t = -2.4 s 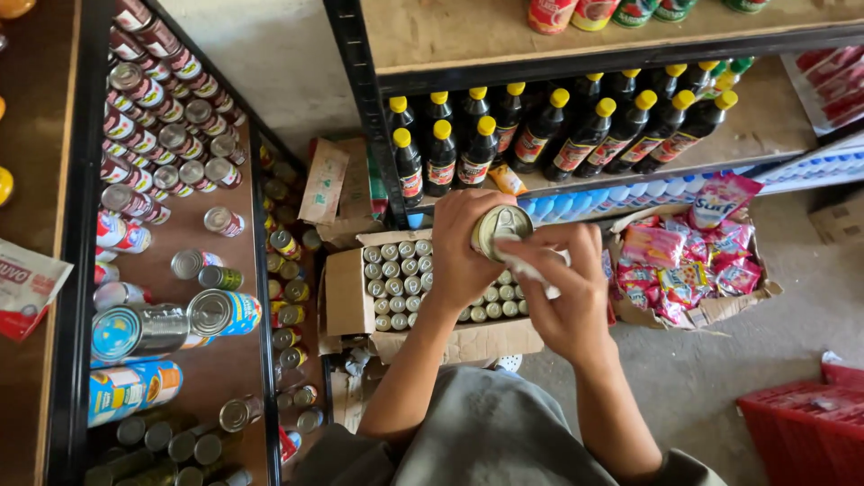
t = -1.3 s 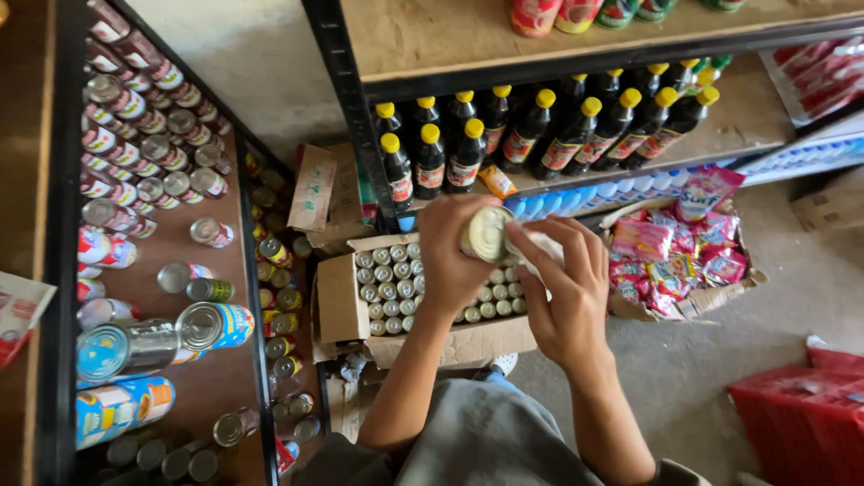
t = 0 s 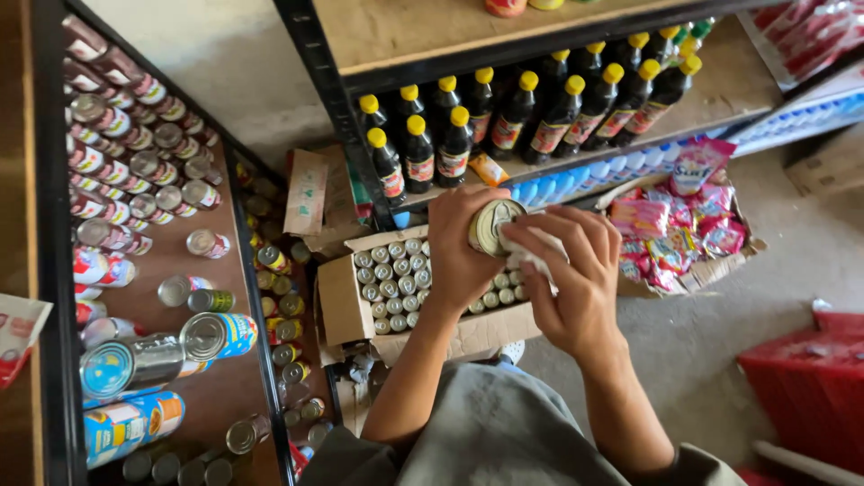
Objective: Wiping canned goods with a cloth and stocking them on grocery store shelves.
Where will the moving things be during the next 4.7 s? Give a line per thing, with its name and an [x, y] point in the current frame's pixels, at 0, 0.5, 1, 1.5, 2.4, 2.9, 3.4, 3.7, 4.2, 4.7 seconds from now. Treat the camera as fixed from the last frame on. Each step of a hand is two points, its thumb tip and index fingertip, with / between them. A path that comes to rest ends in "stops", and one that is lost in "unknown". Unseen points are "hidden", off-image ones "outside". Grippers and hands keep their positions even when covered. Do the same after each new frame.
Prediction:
small can with white and orange label: [495, 228] [500, 233] [488, 228] [462, 223] [482, 242] [489, 239] [467, 225] [442, 202] [448, 199] [432, 185]
small white cloth: [535, 250] [538, 254] [500, 256] [469, 248] [508, 243] [527, 223] [507, 215] [456, 236] [457, 221] [488, 215]
left hand: [523, 227]/[508, 195] [537, 252]/[514, 198] [509, 257]/[495, 198] [469, 223]/[468, 192] [503, 231]/[490, 210] [509, 232]/[499, 209] [511, 242]/[466, 189] [446, 200]/[445, 169] [431, 176]/[452, 174] [409, 167]/[426, 164]
right hand: [521, 267]/[504, 232] [524, 273]/[506, 231] [490, 269]/[470, 226] [454, 257]/[452, 210] [492, 241]/[483, 192] [505, 226]/[499, 195] [504, 209]/[500, 214] [469, 249]/[458, 227] [453, 273]/[466, 194] [491, 226]/[480, 223]

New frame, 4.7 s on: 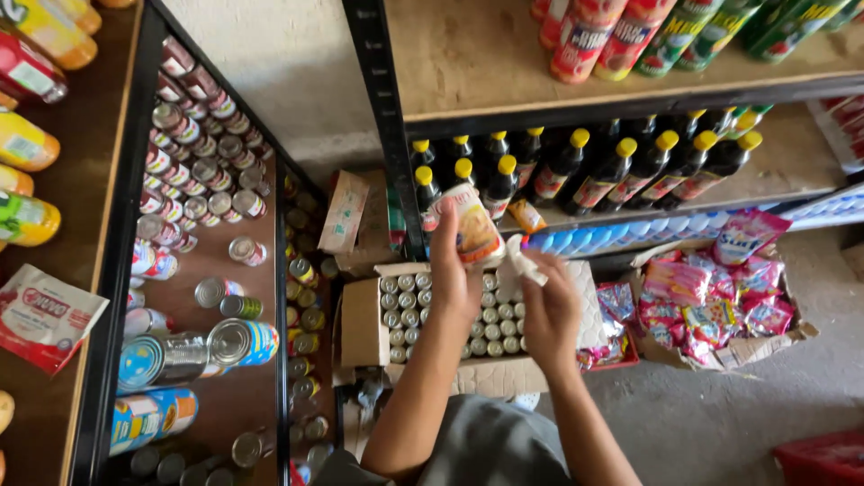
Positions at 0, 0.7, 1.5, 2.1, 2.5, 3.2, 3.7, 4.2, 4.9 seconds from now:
small can with white and orange label: [471, 225] [492, 242] [515, 257] [596, 296] [586, 298] [501, 251] [482, 241] [491, 245] [476, 253]
small white cloth: [524, 263] [527, 241] [534, 277] [598, 331] [596, 330] [520, 273] [496, 272] [500, 285] [498, 275]
left hand: [451, 207]/[467, 204] [472, 218]/[496, 222] [489, 224]/[519, 233] [586, 260]/[614, 290] [580, 260]/[603, 287] [477, 221]/[511, 230] [454, 212]/[484, 216] [464, 219]/[494, 225] [449, 229]/[474, 235]
right hand: [525, 275]/[515, 270] [536, 261]/[523, 249] [539, 283]/[524, 281] [611, 330]/[600, 328] [603, 328]/[596, 324] [528, 272]/[516, 276] [504, 270]/[489, 269] [513, 277]/[498, 276] [508, 277]/[494, 274]

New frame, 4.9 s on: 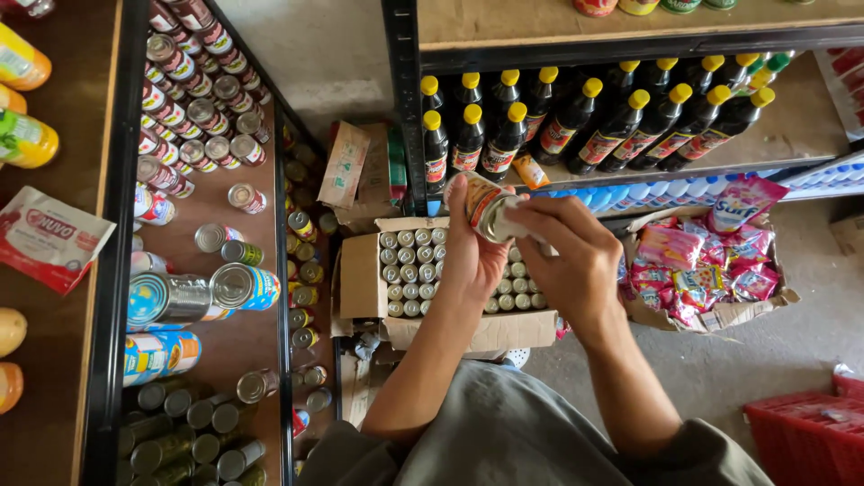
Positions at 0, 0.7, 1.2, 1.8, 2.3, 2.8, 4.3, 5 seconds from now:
small can with white and orange label: [486, 207] [483, 207] [495, 199] [491, 197] [496, 108] outside outside hidden
small white cloth: [514, 223] [514, 220] [502, 239] [503, 243] [566, 130] [500, 15] [511, 28] [517, 217]
left hand: [460, 179]/[484, 189] [451, 177]/[481, 185] [469, 178]/[497, 186] [463, 171]/[497, 183] [510, 85]/[502, 72] outside outside [509, 209]/[518, 199]
right hand: [523, 226]/[511, 221] [527, 222]/[508, 224] [521, 234]/[499, 229] [516, 237]/[508, 239] [560, 143]/[561, 133] [502, 22]/[515, 12] [516, 16]/[527, 8] [506, 228]/[514, 216]

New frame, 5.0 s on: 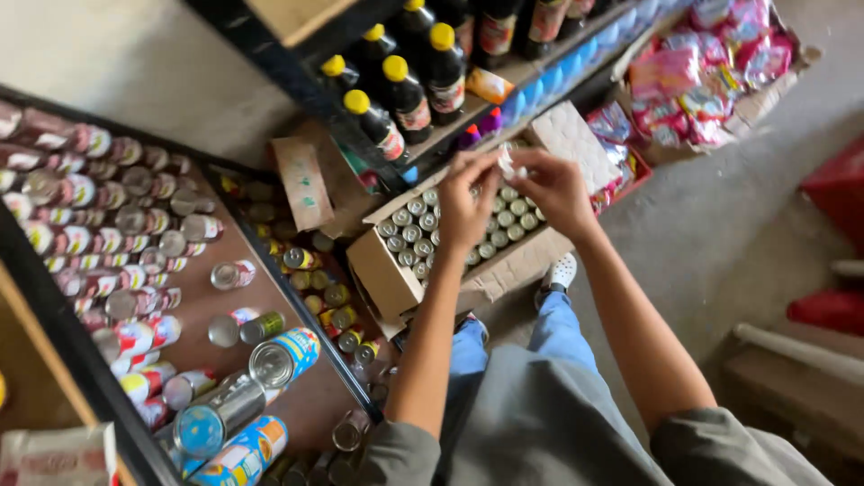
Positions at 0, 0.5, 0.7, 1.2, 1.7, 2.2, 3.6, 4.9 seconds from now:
small can with white and orange label: hidden [526, 128] [526, 128] [512, 154] [529, 162] [570, 133] [557, 136] [608, 144]
small white cloth: [509, 165] [574, 181] [579, 177] [574, 180] [571, 167] [572, 151] [567, 162] [628, 155]
left hand: [496, 164]/[500, 147] [537, 169]/[540, 157] [520, 163]/[523, 152] [516, 172]/[496, 152] [529, 175]/[512, 161] [537, 123]/[529, 108] [521, 110]/[516, 86] [572, 125]/[564, 101]
right hand: [503, 180]/[505, 163] [571, 188]/[577, 177] [580, 185]/[584, 176] [573, 191]/[578, 184] [572, 174]/[573, 165] [582, 155]/[568, 155] [577, 220]/[562, 176] [637, 148]/[613, 157]

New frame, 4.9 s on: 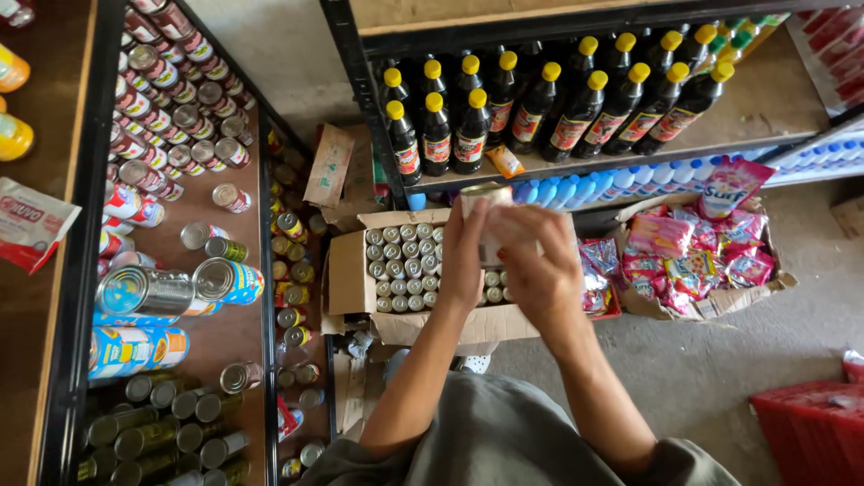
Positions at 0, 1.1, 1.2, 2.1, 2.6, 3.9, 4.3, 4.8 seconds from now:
small can with white and orange label: [486, 220] [500, 220] [505, 231] [503, 233] [507, 222] [512, 238] [500, 219] [505, 221]
small white cloth: [498, 235] [508, 218] [516, 196] [512, 195] [520, 200] [528, 210] [513, 238] [518, 226]
left hand: [483, 206]/[490, 190] [490, 198]/[495, 182] [494, 202]/[504, 188] [493, 195]/[513, 192] [499, 196]/[510, 190] [500, 209]/[521, 209] [492, 192]/[499, 194] [495, 195]/[515, 197]
right hand: [507, 233]/[486, 231] [515, 236]/[490, 245] [528, 217]/[499, 226] [522, 211]/[503, 219] [530, 221]/[504, 224] [529, 226]/[510, 231] [516, 246]/[502, 253] [525, 235]/[505, 242]

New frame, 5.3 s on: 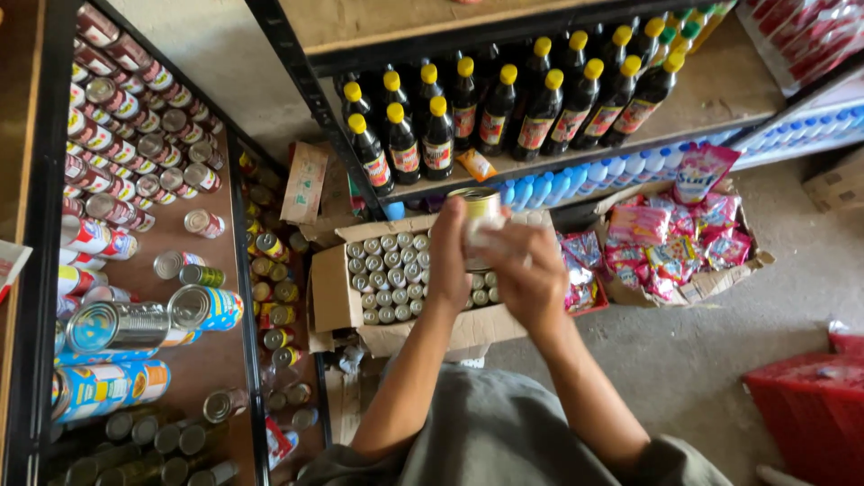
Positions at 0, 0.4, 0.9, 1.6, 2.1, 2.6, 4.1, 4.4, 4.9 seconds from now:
small can with white and orange label: [478, 225] [459, 217] [462, 227] [477, 231] [472, 230] [472, 229] [463, 219] [477, 236] [481, 233]
small white cloth: [485, 235] [474, 253] [473, 264] [482, 207] [480, 202] [478, 203] [469, 233] [478, 209] [485, 200]
left hand: [467, 205]/[488, 199] [448, 193]/[458, 183] [447, 204]/[461, 200] [458, 201]/[479, 192] [458, 197]/[478, 191] [459, 203]/[475, 186] [454, 194]/[479, 192] [459, 204]/[479, 191] [464, 206]/[481, 193]
right hand: [494, 246]/[473, 254] [479, 262]/[459, 268] [470, 270]/[454, 277] [487, 218]/[464, 226] [481, 217]/[464, 227] [484, 218]/[462, 227] [474, 242]/[455, 252] [487, 222]/[464, 230] [492, 215]/[469, 222]

